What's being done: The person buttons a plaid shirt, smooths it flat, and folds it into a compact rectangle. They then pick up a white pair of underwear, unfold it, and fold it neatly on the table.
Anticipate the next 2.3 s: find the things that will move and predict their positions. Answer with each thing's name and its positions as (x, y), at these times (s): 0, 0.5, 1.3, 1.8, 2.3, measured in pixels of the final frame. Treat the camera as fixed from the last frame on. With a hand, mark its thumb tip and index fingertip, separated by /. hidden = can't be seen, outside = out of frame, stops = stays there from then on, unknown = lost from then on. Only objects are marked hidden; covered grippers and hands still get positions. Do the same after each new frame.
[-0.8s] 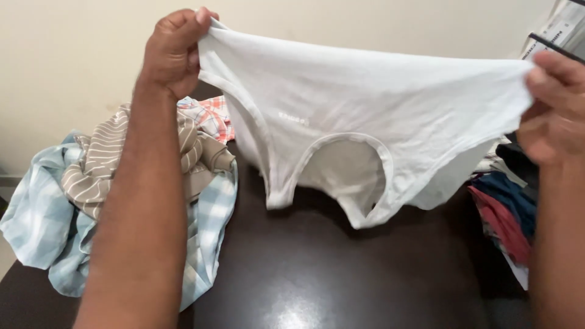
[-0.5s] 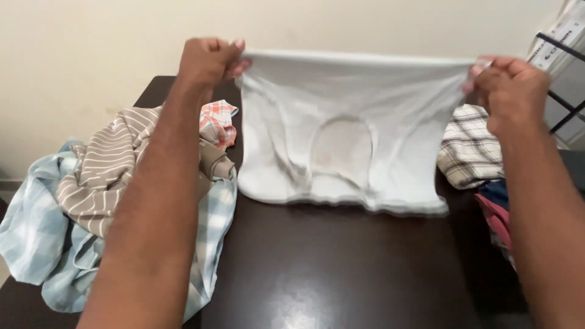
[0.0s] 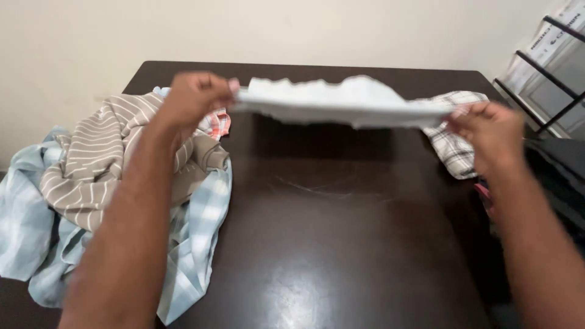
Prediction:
white sleeveless undershirt: (336, 102) (334, 177) (333, 165) (328, 166) (326, 164)
left hand: (234, 84)/(230, 91) (226, 217)/(234, 210) (252, 133)/(247, 131) (293, 146)/(279, 134) (333, 191)/(305, 157)
right hand: (457, 115)/(459, 113) (453, 220)/(449, 217) (417, 144)/(422, 143) (394, 159)/(413, 161) (397, 148)/(409, 148)

